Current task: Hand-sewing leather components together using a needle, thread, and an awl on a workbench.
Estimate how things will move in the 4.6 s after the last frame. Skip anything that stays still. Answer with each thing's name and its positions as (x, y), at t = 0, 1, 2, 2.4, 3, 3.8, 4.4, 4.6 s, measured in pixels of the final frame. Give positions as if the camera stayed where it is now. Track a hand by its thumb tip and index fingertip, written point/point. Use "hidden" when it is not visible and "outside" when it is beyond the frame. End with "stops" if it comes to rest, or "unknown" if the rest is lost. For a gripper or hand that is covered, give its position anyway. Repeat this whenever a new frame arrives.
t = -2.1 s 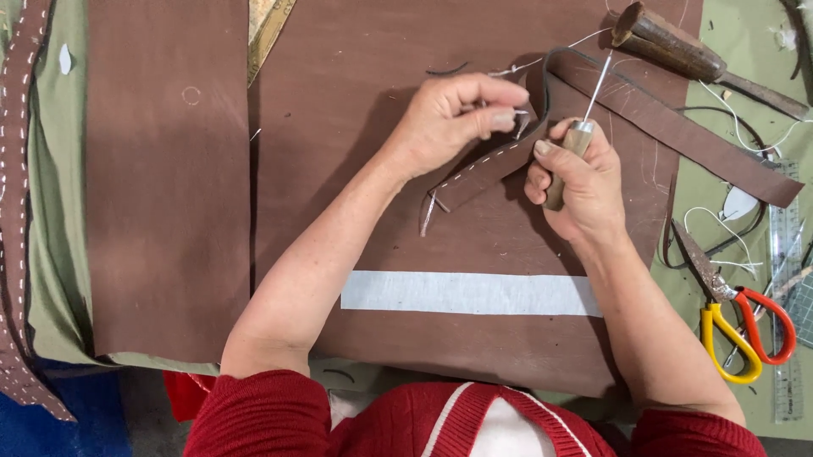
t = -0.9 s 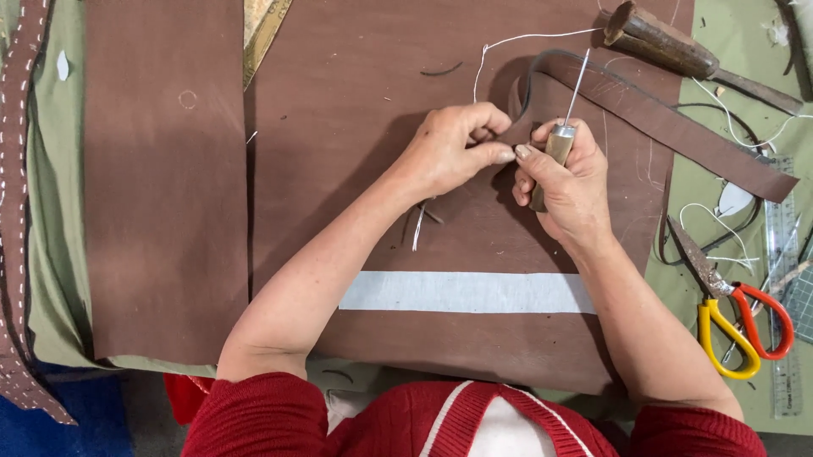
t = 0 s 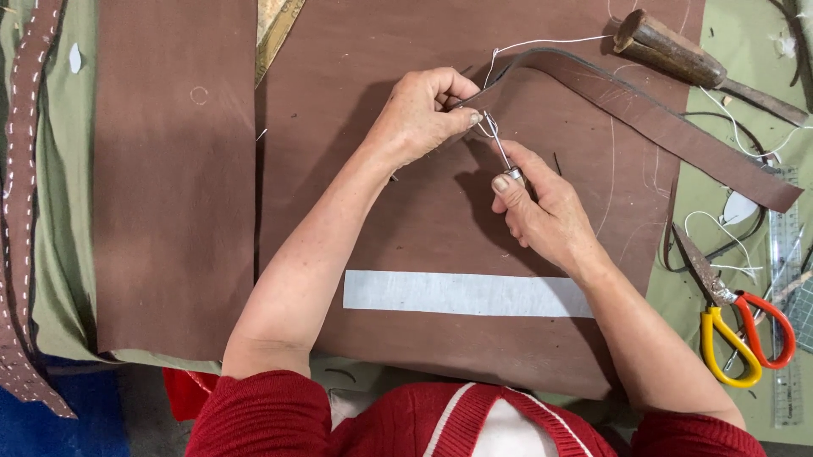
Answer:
brown leather strap, partly stitched: (546, 60) (548, 60) (565, 56) (568, 72) (602, 122) (653, 176) (658, 186) (663, 182)
wooden-handled awl: (512, 173) (517, 170) (523, 170) (520, 173) (540, 183) hidden hidden hidden
white sewing thread: (497, 51) (497, 51) (497, 51) (497, 51) (516, 86) (552, 113) (559, 116) (549, 116)
left hand: (474, 118)/(476, 110) (483, 125)/(485, 121) (484, 111)/(504, 100) (518, 117)/(501, 120) (551, 136)/(553, 135) (565, 170)/(578, 183) (556, 160)/(568, 189) (572, 167)/(576, 178)
right hand: (500, 180)/(491, 145) (502, 175)/(494, 144) (507, 177)/(509, 140) (503, 183)/(511, 142) (593, 147)/(555, 187) (623, 144)/(612, 197) (631, 151)/(596, 193) (638, 146)/(574, 203)

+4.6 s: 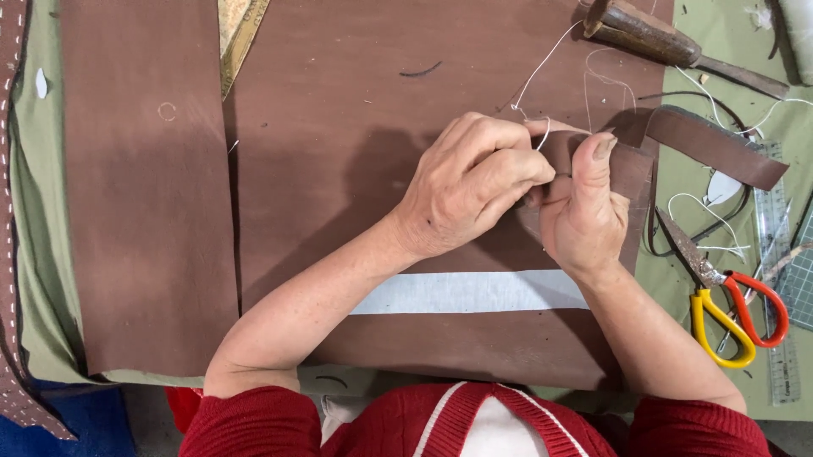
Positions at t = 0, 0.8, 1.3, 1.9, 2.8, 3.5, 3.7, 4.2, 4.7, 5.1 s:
brown leather strap, partly stitched: (629, 168) (620, 175) (613, 182) (606, 185) (601, 199) (640, 178) (627, 163) (592, 180) (588, 197) (616, 153)
white sewing thread: (516, 107) (518, 99) (524, 92) (524, 89) (522, 97) (554, 87) (542, 81) (510, 83) (504, 101) (520, 79)
left hand: (536, 158)/(539, 170) (558, 198)/(524, 203) (546, 167)/(542, 206) (540, 168)/(539, 197) (527, 171)/(532, 169) (564, 167)/(552, 183) (572, 147)/(566, 150) (517, 165)/(537, 163) (517, 182)/(533, 192) (520, 124)/(525, 151)
right hand: (604, 132)/(547, 194) (591, 138)/(571, 181) (586, 148)/(533, 184) (573, 153)/(516, 146) (555, 156)/(510, 160) (601, 145)/(533, 179) (593, 133)/(526, 151) (559, 134)/(499, 135) (540, 144)/(497, 150) (590, 95)/(524, 91)

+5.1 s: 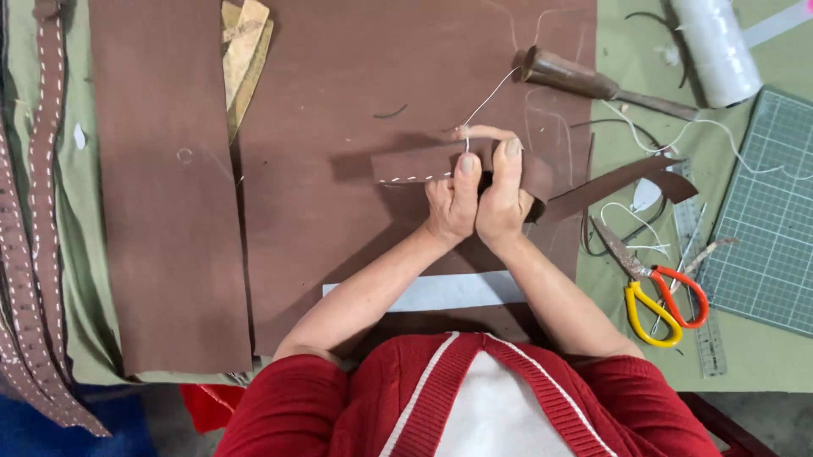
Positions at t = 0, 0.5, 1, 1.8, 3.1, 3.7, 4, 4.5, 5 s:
brown leather strap, partly stitched: (539, 178) (520, 132) (518, 133) (513, 144) (510, 144) (515, 151) (514, 153) (516, 161) (519, 144)
white sewing thread: (470, 118) (489, 82) (478, 85) (445, 92) (469, 90) (464, 90) (458, 90) (449, 96) (476, 93)
left hand: (468, 156)/(478, 174) (453, 112)/(453, 96) (454, 121)/(456, 101) (418, 117)/(450, 72) (448, 110)/(473, 97) (452, 111)/(480, 103) (453, 110)/(476, 99) (453, 116)/(481, 112) (447, 118)/(476, 107)
right hand: (509, 139)/(465, 135) (491, 98)/(452, 91) (486, 101)/(450, 85) (475, 111)/(467, 106) (475, 112)/(458, 114) (485, 116)/(462, 125) (484, 117)/(459, 132) (470, 120)/(456, 127) (485, 106)/(472, 120)

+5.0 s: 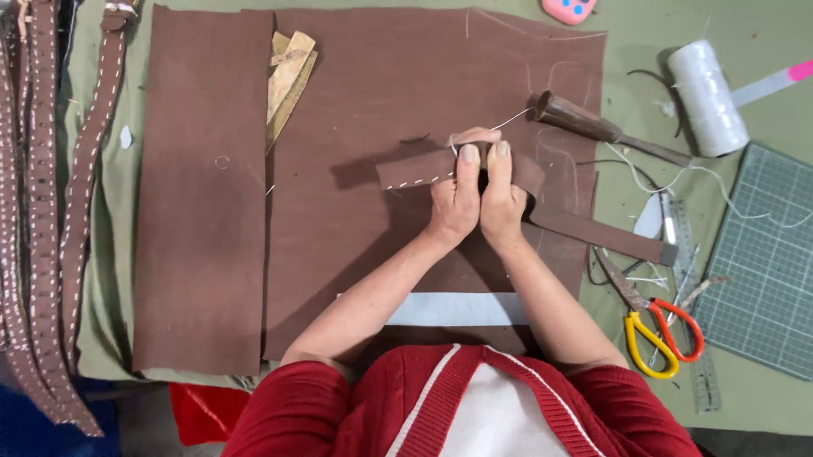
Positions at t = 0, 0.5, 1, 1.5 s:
white sewing thread: (495, 127) (480, 129) (471, 128) (471, 136)
right hand: (499, 140)/(484, 152) (503, 149)/(484, 155) (510, 156)/(489, 170) (506, 161)/(485, 175)

